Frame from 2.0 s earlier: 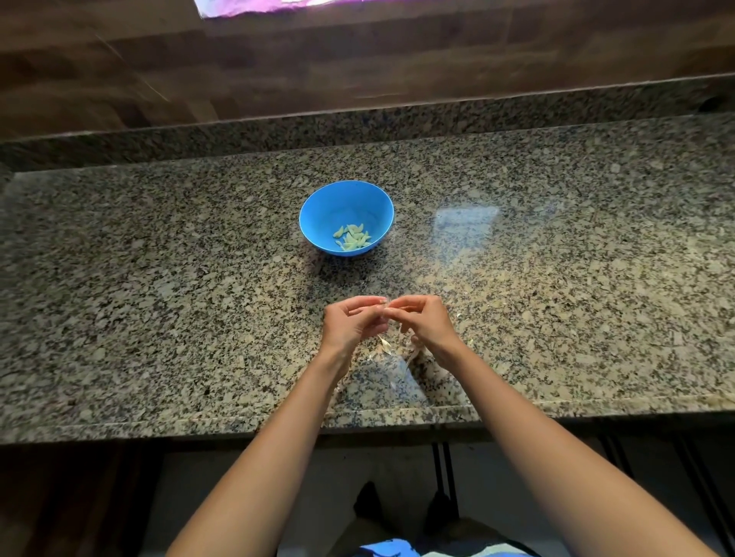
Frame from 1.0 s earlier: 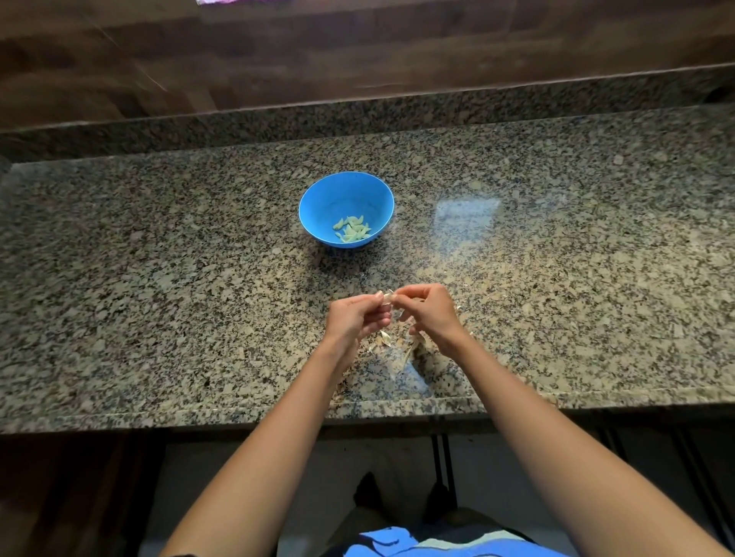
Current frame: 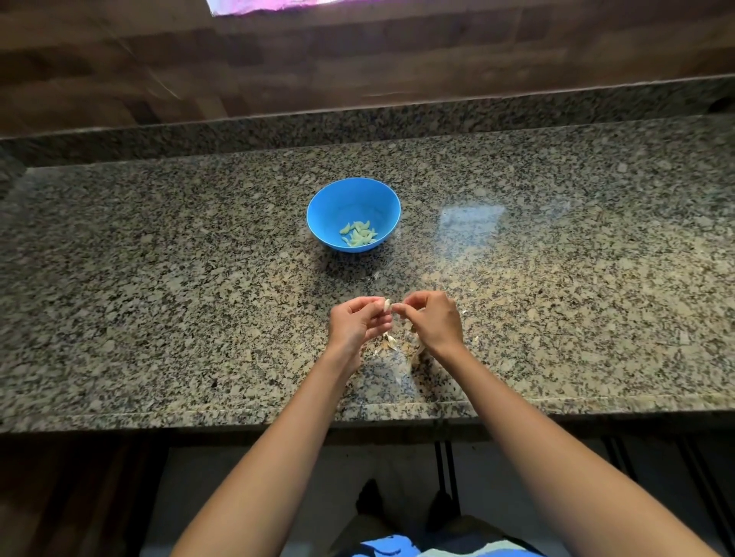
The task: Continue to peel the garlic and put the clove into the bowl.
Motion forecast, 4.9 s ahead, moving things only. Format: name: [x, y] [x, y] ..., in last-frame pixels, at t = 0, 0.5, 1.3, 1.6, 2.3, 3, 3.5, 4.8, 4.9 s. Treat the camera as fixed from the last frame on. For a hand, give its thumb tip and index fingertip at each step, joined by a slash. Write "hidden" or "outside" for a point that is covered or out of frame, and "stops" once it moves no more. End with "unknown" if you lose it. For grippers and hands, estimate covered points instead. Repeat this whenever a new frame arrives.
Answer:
small garlic clove: [387, 304] [387, 308] [371, 318] hidden hidden [339, 322] stops
garlic bulb core with dry stalk: [418, 352] [418, 352] [418, 352] [418, 347] [489, 314] [531, 320] stops
bunch of papery garlic skins: [392, 341] [392, 341] [392, 341] [392, 341] [394, 336] hidden hidden [433, 340] [434, 340]
left hand: [383, 305]/[386, 303] [385, 309]/[384, 306] [370, 321]/[371, 320] [350, 308]/[351, 302] [403, 343]/[392, 304] [469, 355]/[484, 334] [393, 348]/[402, 351] [365, 328]/[373, 329] [374, 348]/[383, 346]
right hand: [393, 304]/[398, 309] [386, 309]/[388, 308] [399, 304]/[397, 320] [419, 312]/[415, 306] [487, 308]/[496, 298] [522, 314]/[504, 315] [449, 319]/[427, 321] [434, 322]/[419, 318] [434, 321]/[419, 318]

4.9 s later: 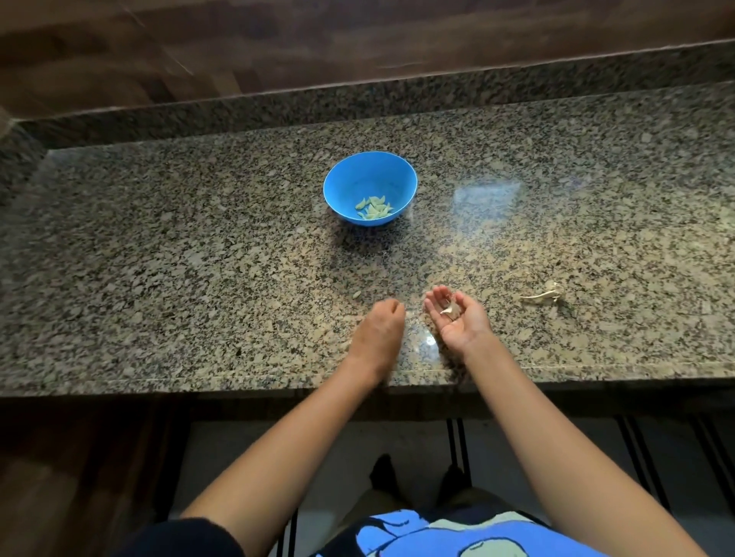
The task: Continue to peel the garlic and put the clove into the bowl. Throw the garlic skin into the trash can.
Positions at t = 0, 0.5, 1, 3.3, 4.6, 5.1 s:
bunch of papery garlic skins: [451, 310] [461, 318] [410, 319] outside hidden hidden
left hand: [392, 318]/[401, 317] [429, 346]/[434, 313] [353, 357]/[356, 356] outside outside [350, 305]/[350, 296]
right hand: [451, 292]/[437, 288] [461, 300]/[447, 296] [410, 300]/[395, 301] outside outside [391, 321]/[378, 319]

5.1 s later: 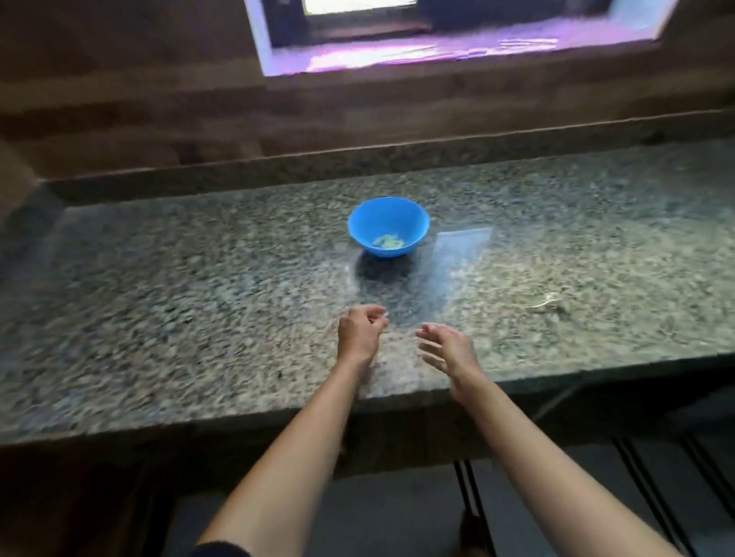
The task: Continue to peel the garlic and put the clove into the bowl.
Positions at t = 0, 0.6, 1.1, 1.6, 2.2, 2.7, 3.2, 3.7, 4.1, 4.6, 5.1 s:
garlic bulb core with dry stalk: [548, 301] [548, 301] [561, 301] [513, 271] [471, 275] [485, 269] stops
left hand: [385, 321]/[383, 314] [397, 220]/[396, 219] [560, 307]/[547, 291] [507, 284]/[508, 281] [458, 279]/[463, 284] [446, 306]/[437, 305] [448, 306]/[449, 302] [444, 300]/[447, 308] [438, 293]/[440, 296] [439, 291]/[443, 299] [433, 298]/[436, 301]
right hand: [428, 328]/[416, 328] [510, 271]/[499, 270] [581, 285]/[570, 284] [515, 272]/[505, 269] [464, 280]/[460, 285] [487, 269]/[493, 254] [448, 304]/[437, 301] [447, 294]/[445, 302] [444, 300]/[444, 308] [447, 294]/[445, 305] [452, 297]/[448, 300]

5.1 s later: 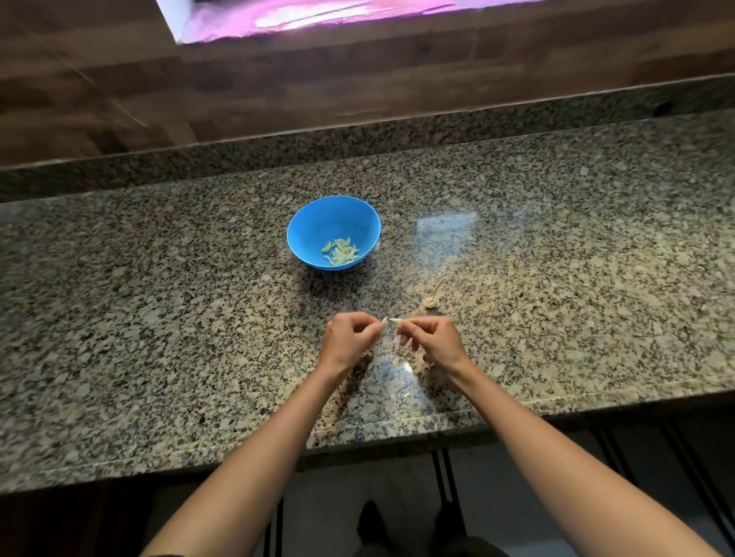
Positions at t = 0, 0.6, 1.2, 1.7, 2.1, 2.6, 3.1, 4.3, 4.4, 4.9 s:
garlic bulb core with dry stalk: [432, 300] [432, 300] [432, 300] [432, 300] [432, 300] [432, 300] [432, 300] [432, 300] [432, 300] [447, 319]
small garlic clove: [388, 320] [392, 330] [379, 327] [346, 329] [320, 331] [320, 331] [320, 331] [320, 331] [320, 331] hidden
bunch of papery garlic skins: hidden [422, 367] [422, 367] [422, 367] [425, 368] [428, 370] [432, 372] [454, 372] [456, 376] [518, 367]
left hand: [379, 325]/[383, 328] [387, 337]/[390, 327] [382, 329]/[387, 338] [365, 324]/[365, 314] [391, 335]/[371, 305] [362, 377]/[395, 366] [419, 354]/[439, 337] [428, 339]/[435, 332] [443, 346]/[455, 342] [446, 320]/[449, 304]
right hand: [400, 326]/[393, 331] [401, 329]/[396, 337] [405, 342]/[404, 342] [400, 331]/[394, 332] [442, 321]/[435, 319] [442, 331]/[433, 330] [421, 339]/[406, 343] [452, 341]/[438, 340] [449, 341]/[437, 339] [496, 342]/[483, 338]

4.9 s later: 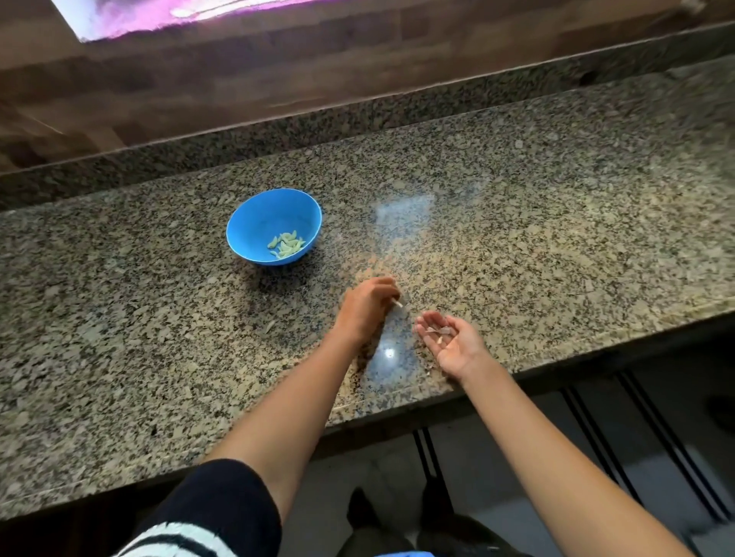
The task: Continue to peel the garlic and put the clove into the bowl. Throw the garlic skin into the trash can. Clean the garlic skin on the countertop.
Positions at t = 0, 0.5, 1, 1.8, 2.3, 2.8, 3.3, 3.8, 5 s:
garlic bulb core with dry stalk: [394, 300] [253, 390] [31, 532] outside outside outside outside hidden hidden
bunch of papery garlic skins: [442, 335] [294, 349] [81, 513] outside outside outside outside hidden hidden
left hand: [394, 301]/[397, 285] [250, 348]/[247, 338] [55, 522]/[51, 520] outside outside outside outside outside [68, 450]/[79, 440]
right hand: [442, 317]/[427, 314] [300, 320]/[284, 331] [112, 468]/[93, 488] outside outside outside outside outside [112, 438]/[115, 431]

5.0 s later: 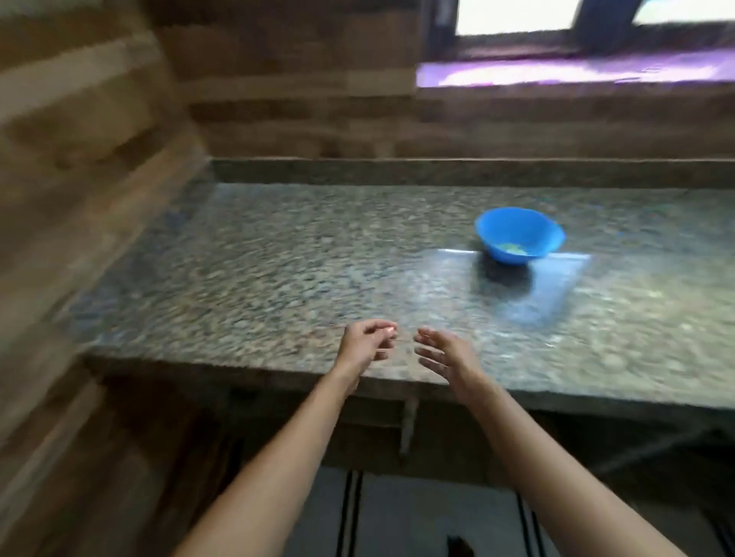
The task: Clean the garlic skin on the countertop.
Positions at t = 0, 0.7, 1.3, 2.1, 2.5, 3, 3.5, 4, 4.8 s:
left hand: [390, 332]/[398, 328] [505, 306]/[502, 303] [525, 236]/[520, 230] [609, 373]/[595, 340] [680, 390]/[692, 377] [545, 369]/[512, 332] [575, 374]/[615, 378] [521, 381]/[537, 380] [272, 479]/[276, 469]
right hand: [425, 333]/[414, 333] [590, 314]/[577, 314] [583, 306]/[571, 307] [691, 358]/[676, 353] outside/[711, 386] [728, 412]/[706, 402] [671, 390]/[654, 386] [642, 366]/[612, 369] [290, 435]/[275, 456]

